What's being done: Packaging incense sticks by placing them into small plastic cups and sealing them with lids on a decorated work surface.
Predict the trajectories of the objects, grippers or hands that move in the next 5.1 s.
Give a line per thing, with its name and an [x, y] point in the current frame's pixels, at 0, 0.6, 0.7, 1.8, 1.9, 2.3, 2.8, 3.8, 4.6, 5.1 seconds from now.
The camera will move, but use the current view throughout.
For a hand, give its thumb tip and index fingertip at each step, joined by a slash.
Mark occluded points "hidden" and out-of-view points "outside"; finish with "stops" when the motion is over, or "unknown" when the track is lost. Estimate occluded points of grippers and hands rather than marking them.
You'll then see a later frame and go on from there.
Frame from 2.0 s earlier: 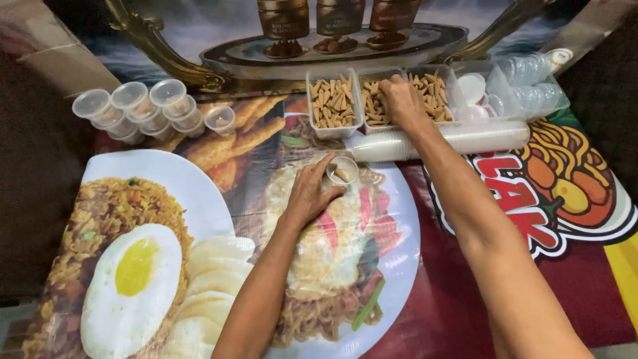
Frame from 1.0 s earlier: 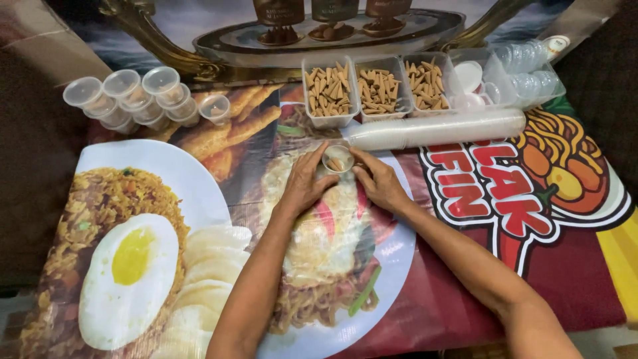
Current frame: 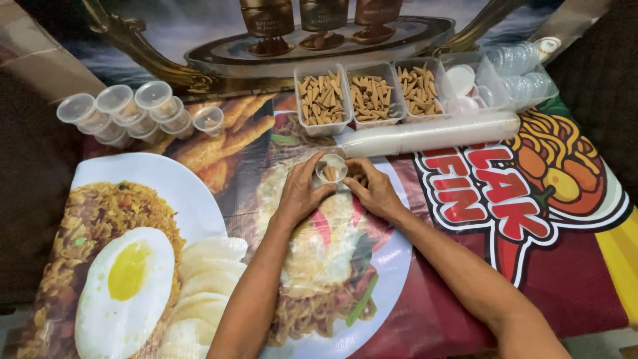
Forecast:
small clear plastic cup: [331, 170] [310, 162] stops
left hand: [337, 191]/[323, 152] [319, 181]/[300, 148] stops
right hand: [344, 179]/[346, 162] [320, 112]/[320, 101] [315, 114]/[315, 105] [328, 118]/[324, 117] [329, 118]/[325, 117] [328, 108]/[329, 109] [327, 110]/[326, 97] [324, 173]/[323, 161] [333, 158]/[331, 149] [325, 99]/[321, 95]

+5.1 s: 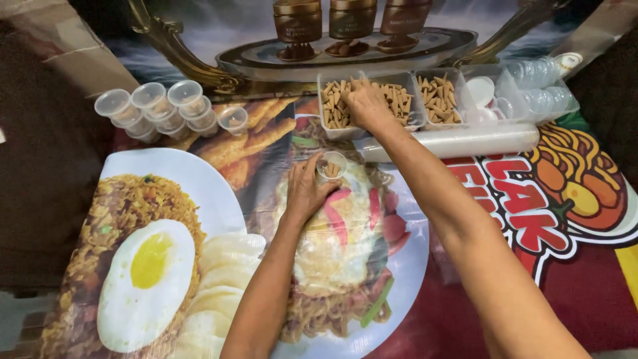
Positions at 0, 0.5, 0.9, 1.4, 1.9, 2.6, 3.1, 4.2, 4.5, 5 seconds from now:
small clear plastic cup: [331, 167] [331, 167] [330, 166] [332, 165] [353, 174] stops
left hand: [341, 188]/[321, 153] [340, 188]/[320, 154] [340, 187]/[320, 153] [341, 186]/[322, 153] [360, 197]/[347, 161] stops
right hand: [348, 106]/[344, 102] [346, 114]/[345, 98] [348, 106]/[346, 106] [356, 116]/[354, 110] [368, 171]/[368, 167] [369, 189]/[373, 164] [370, 188]/[370, 167] [477, 103]/[468, 99] [481, 114]/[474, 100] [477, 110]/[474, 98]

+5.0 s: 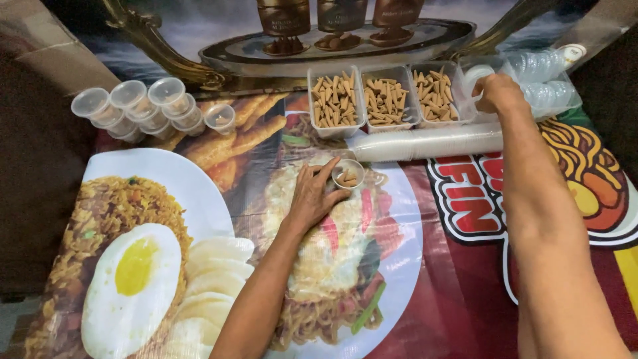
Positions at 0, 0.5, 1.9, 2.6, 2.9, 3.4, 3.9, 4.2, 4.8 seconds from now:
round clear plastic lid: hidden [460, 88] [334, 149] [338, 154] [338, 156] [338, 155] [347, 164] [346, 159] [348, 157]
round clear plastic lid: hidden [461, 90] [350, 161] [490, 74] [480, 82] stops
left hand: [350, 196]/[337, 158] [356, 202]/[335, 152] [322, 161]/[323, 157] [327, 167]/[325, 159] [326, 167]/[324, 159] [325, 166]/[323, 157] [332, 167]/[326, 154] [334, 168]/[325, 152] [339, 170]/[328, 151]
right hand: [477, 104]/[474, 92] [480, 78]/[477, 75] [365, 156]/[361, 153] [505, 72]/[509, 73] [496, 76]/[501, 75] [380, 149]/[378, 137] [362, 158]/[358, 152] stops

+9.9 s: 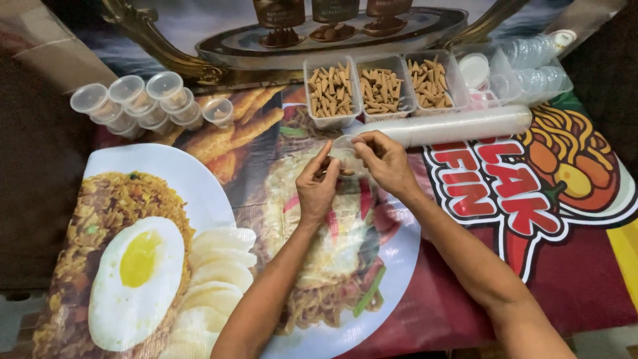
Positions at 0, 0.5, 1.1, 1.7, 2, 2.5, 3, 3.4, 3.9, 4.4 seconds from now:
small clear plastic cup: [346, 169] [346, 169] [346, 169] [346, 169] [346, 169] [346, 169] [346, 169] [346, 169] [347, 164] [327, 151]
round clear plastic lid: [346, 153] [343, 150] [344, 148] [342, 146] [344, 144] [345, 151] [342, 144] [342, 150] [373, 122] [334, 151]
left hand: [340, 161]/[328, 141] [336, 159]/[323, 140] [336, 160]/[323, 140] [335, 160]/[322, 138] [337, 160]/[322, 139] [339, 160]/[327, 140] [335, 160]/[319, 138] [334, 159]/[320, 137] [364, 187]/[330, 136] [347, 162]/[314, 131]
right hand: [357, 143]/[353, 141] [354, 148]/[351, 142] [357, 147]/[353, 141] [358, 146]/[355, 142] [357, 144]/[355, 139] [357, 146]/[355, 140] [359, 144]/[356, 139] [358, 144]/[356, 139] [389, 122]/[387, 121] [352, 158]/[355, 150]

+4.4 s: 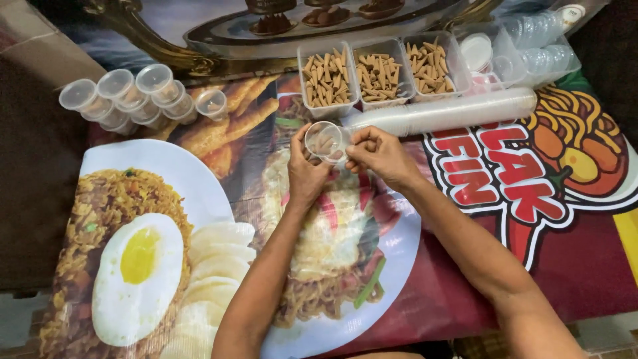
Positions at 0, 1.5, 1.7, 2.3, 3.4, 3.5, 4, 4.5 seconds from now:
small clear plastic cup: [322, 143] [325, 161] [331, 161] [325, 158] [342, 145] stops
round clear plastic lid: [330, 143] [324, 156] [331, 156] [325, 153] [341, 141] stops
left hand: [344, 153]/[309, 122] [302, 142]/[321, 146] [319, 141]/[327, 148] [306, 140]/[322, 156] [338, 148]/[328, 125] [339, 148]/[329, 125] [333, 146]/[322, 133] [332, 144]/[323, 130]
right hand: [348, 150]/[351, 141] [331, 171]/[336, 145] [336, 162]/[336, 143] [334, 162]/[335, 136] [348, 144]/[354, 125] [353, 142]/[355, 124] [348, 143]/[348, 117] [343, 151]/[352, 127]

